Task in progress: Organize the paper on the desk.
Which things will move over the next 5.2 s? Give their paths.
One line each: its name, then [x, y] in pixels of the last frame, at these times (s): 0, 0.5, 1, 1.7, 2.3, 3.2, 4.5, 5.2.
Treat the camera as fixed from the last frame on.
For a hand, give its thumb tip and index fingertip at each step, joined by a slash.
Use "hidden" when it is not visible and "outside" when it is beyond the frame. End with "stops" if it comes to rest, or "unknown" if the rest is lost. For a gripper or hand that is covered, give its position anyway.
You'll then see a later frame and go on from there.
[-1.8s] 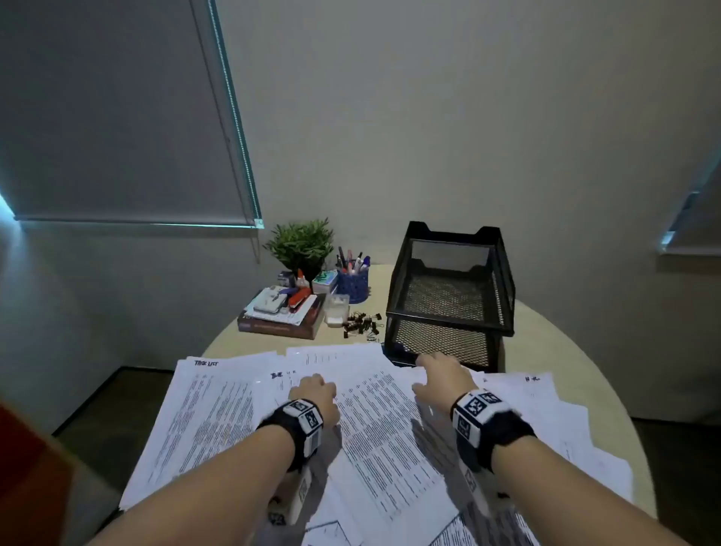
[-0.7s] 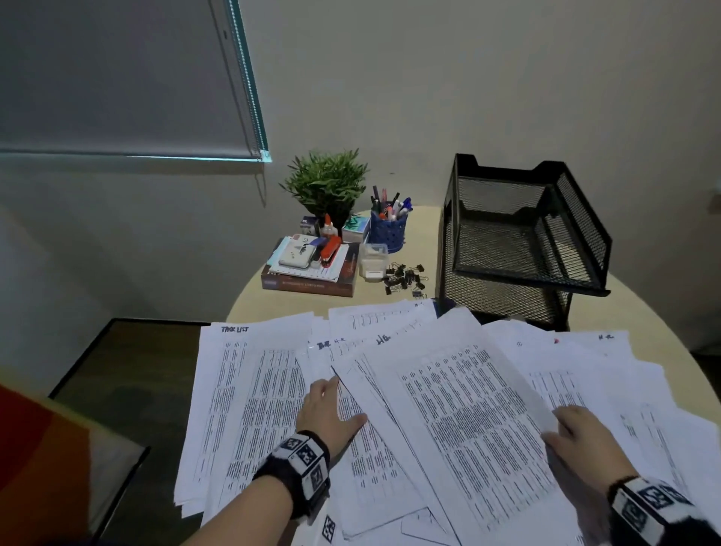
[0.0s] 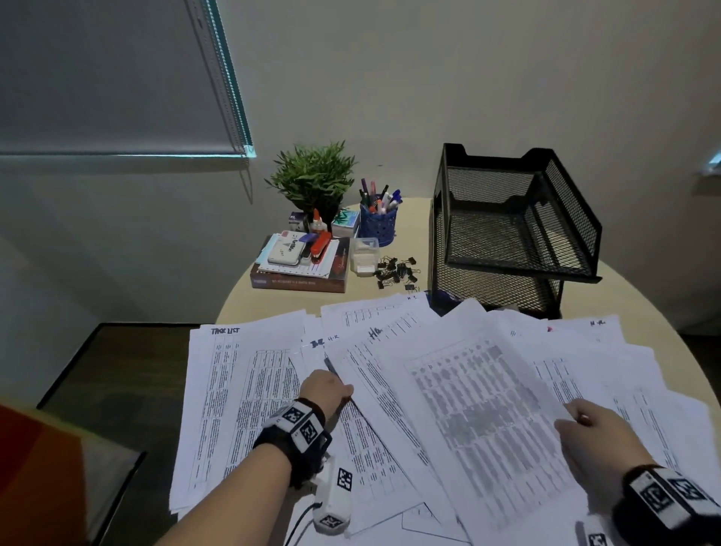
stack of untitled printed sheets: [482, 426] [496, 429] [462, 424] [420, 414] [421, 409] [437, 405] [479, 422] [442, 416]
printed sheet with a table: [561, 385] [561, 385] [561, 385] [555, 440] [606, 435] [559, 421] hidden hidden
left hand: [350, 386]/[336, 396] [350, 367]/[319, 337] [400, 406]/[394, 392] [368, 391]/[360, 395] [371, 400]/[354, 385] [391, 396]/[385, 377] [434, 402]/[411, 393] [382, 406]/[397, 391]
right hand: [566, 429]/[580, 436] [578, 446]/[563, 430] [537, 443]/[531, 440] [598, 447]/[624, 441] [700, 434]/[683, 424] [638, 417]/[625, 387] [538, 434]/[540, 426] [515, 414]/[516, 392]

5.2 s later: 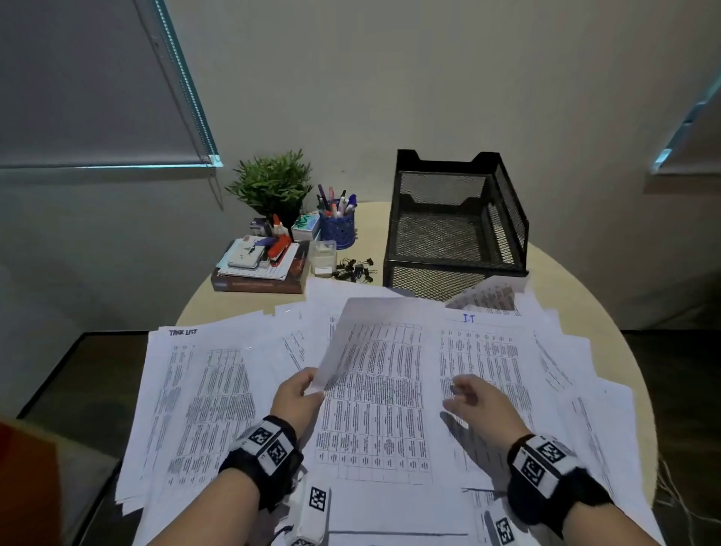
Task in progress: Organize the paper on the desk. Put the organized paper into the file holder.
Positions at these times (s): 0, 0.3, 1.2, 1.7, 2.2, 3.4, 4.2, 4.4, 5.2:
stack of untitled printed sheets: [377, 405] [362, 413] [336, 384] [329, 303] [344, 304] [413, 368] [444, 285] [442, 263] [436, 245]
left hand: [320, 397]/[332, 382] [306, 401]/[316, 379] [285, 382]/[289, 352] [288, 296]/[279, 277] [313, 333]/[299, 324] [356, 404]/[362, 383] [391, 321]/[385, 306] [394, 305]/[396, 297] [410, 307]/[410, 312]
right hand: [444, 401]/[449, 381] [416, 386]/[435, 369] [380, 382]/[378, 371] [353, 305]/[363, 287] [363, 334]/[371, 337] [449, 400]/[450, 398] [487, 322]/[490, 320] [485, 303]/[487, 300] [488, 308]/[489, 305]

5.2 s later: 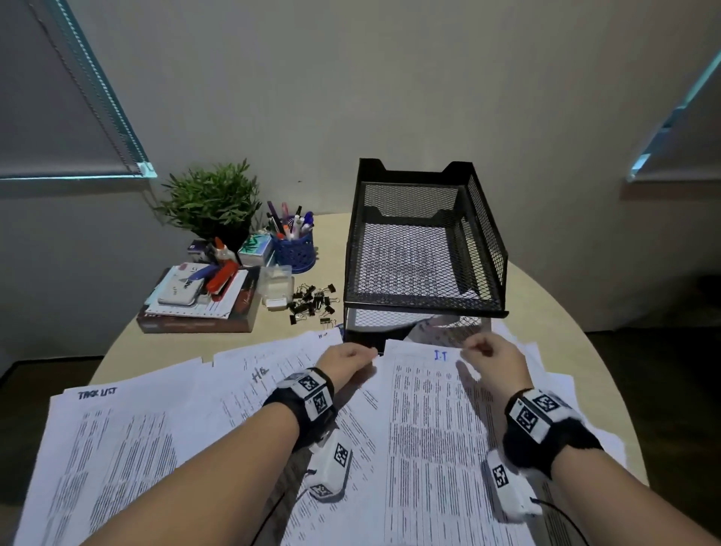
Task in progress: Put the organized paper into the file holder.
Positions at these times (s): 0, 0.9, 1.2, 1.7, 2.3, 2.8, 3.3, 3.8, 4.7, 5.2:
paper stack labelled IT: [437, 439] [442, 494] [426, 516] [386, 503] [394, 494] [353, 534] [340, 544] [333, 541] [287, 530] [182, 469]
printed sheet labelled HR: [257, 394] [257, 394] [257, 394] [257, 394] [266, 447] [264, 466] [261, 466] [270, 465] hidden hidden
left hand: [374, 353]/[374, 360] [379, 382]/[387, 385] [355, 387]/[371, 375] [298, 380]/[286, 387] [224, 460]/[183, 444] [232, 461]/[227, 460] [238, 460]/[241, 452] [234, 450]/[195, 433] [266, 474]/[263, 452] [175, 418]/[203, 364]
right hand: [463, 351]/[465, 349] [508, 397]/[519, 373] [482, 407]/[500, 371] [451, 429]/[456, 411] [468, 426]/[458, 414] [435, 481]/[436, 462] [421, 494]/[423, 488] [420, 486]/[425, 474] [387, 472]/[397, 436] [344, 428]/[366, 368]

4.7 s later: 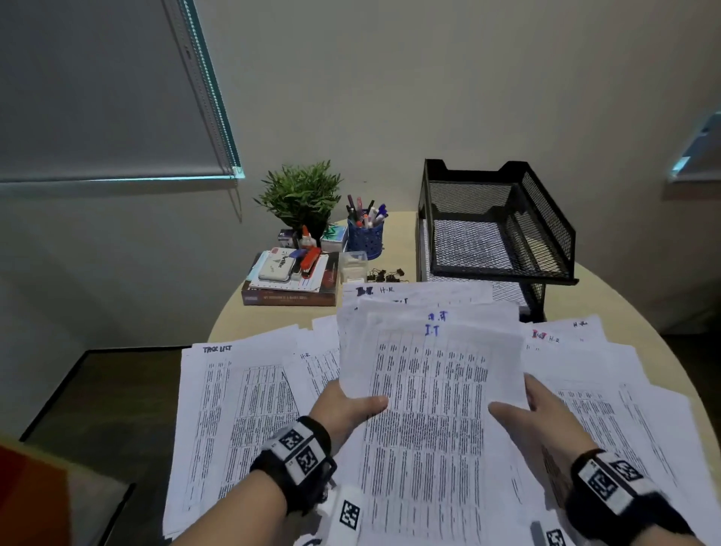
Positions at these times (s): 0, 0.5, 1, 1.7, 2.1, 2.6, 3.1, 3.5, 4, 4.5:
paper stack labelled IT: [428, 422] [432, 305] [426, 306] [432, 301] [414, 334] [407, 338] [405, 339] [404, 344] [435, 304] [503, 229]
left hand: [385, 400]/[380, 384] [380, 308]/[371, 287] [370, 288]/[367, 278] [376, 272]/[375, 279] [372, 313]/[363, 304] [366, 323]/[362, 310] [373, 322]/[367, 310] [379, 359]/[359, 369] [410, 349]/[400, 330] [449, 286]/[446, 279]
right hand: [489, 400]/[492, 375] [487, 329]/[485, 299] [479, 305]/[476, 286] [504, 286]/[492, 271] [496, 323]/[464, 316] [486, 330]/[481, 318] [460, 312]/[457, 307] [441, 356]/[443, 341] [481, 332]/[480, 335] [546, 276]/[532, 240]

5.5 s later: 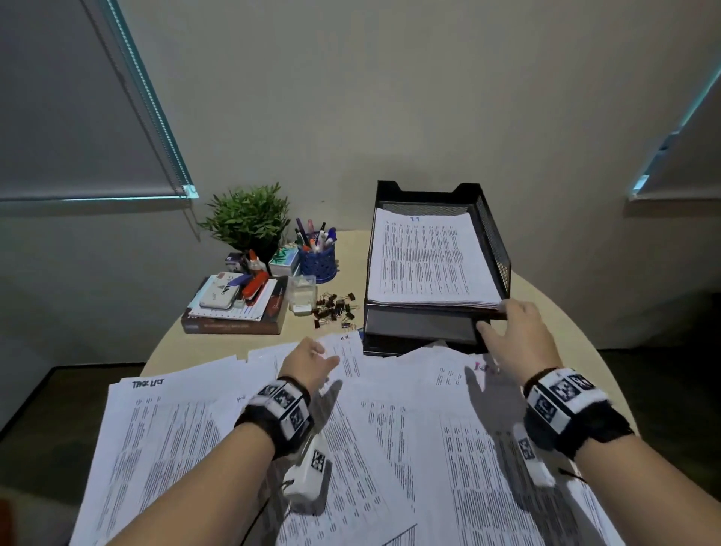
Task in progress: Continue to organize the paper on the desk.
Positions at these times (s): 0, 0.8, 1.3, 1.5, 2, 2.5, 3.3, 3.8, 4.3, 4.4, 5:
printed sheet marked H.R.: [344, 467] [324, 465] [387, 491] [408, 493] [400, 489] [417, 483] [392, 473] [351, 459] [353, 447] [361, 455] [359, 466]
printed sheet marked H.R.: [344, 358] [344, 358] [344, 358] [344, 358] [308, 404] [262, 368] [297, 456] [270, 425] [258, 423] [269, 427] [257, 470]
left hand: [337, 355]/[325, 354] [241, 467]/[234, 446] [239, 458]/[224, 435] [256, 456]/[249, 442] [269, 440]/[260, 448] [193, 415]/[201, 408] [295, 491]/[291, 479] [270, 503]/[273, 480] [271, 500]/[270, 476] [277, 503]/[274, 483] [188, 470]/[187, 466]
right hand: [480, 320]/[497, 307] [379, 471]/[388, 456] [444, 505]/[455, 496] [462, 504]/[460, 511] [440, 500]/[437, 498] [464, 508]/[455, 496] [441, 502]/[448, 475] [512, 517]/[568, 497] [500, 488]/[532, 469] [458, 485]/[474, 467] [394, 487]/[396, 471]

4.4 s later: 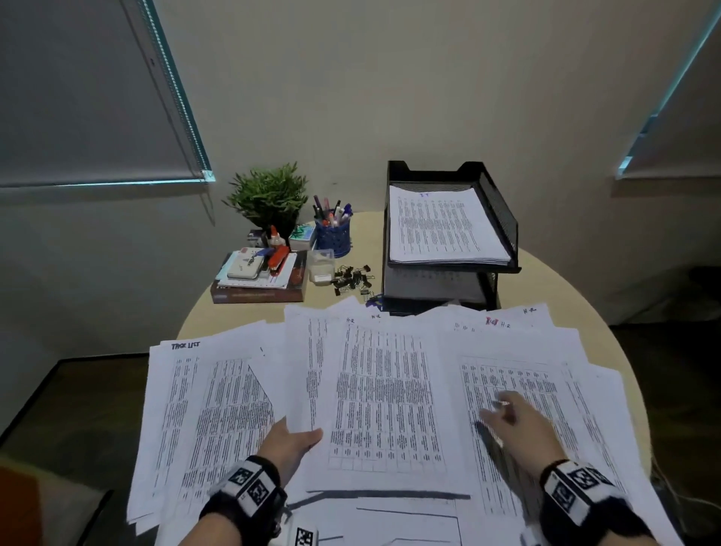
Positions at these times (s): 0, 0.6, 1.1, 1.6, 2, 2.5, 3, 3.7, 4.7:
printed sheet marked H.R.: [389, 400] [384, 410] [386, 408] [386, 409] [387, 408] [429, 420] [391, 493] hidden hidden
printed sheet marked H.R.: [308, 374] [305, 403] [305, 403] [305, 403] [305, 403] hidden hidden hidden hidden
paper stack labelled TASK LIST: [175, 422] [175, 422] [163, 403] [134, 294] [184, 236] [329, 369] [364, 398] [429, 330] [510, 360]
left hand: [321, 436]/[314, 422] [236, 412]/[235, 409] [171, 417]/[173, 424] [89, 317]/[101, 311] [135, 262]/[152, 253] [296, 371]/[294, 362] [320, 410]/[312, 411] [380, 331]/[371, 311] [433, 361]/[410, 329]
right hand: [481, 411]/[492, 399] [423, 420]/[423, 409] [422, 417]/[423, 407] [417, 414]/[421, 402] [417, 416]/[422, 405] [428, 393]/[439, 392] [413, 410]/[418, 395] [459, 362]/[465, 358] [489, 362]/[496, 338]

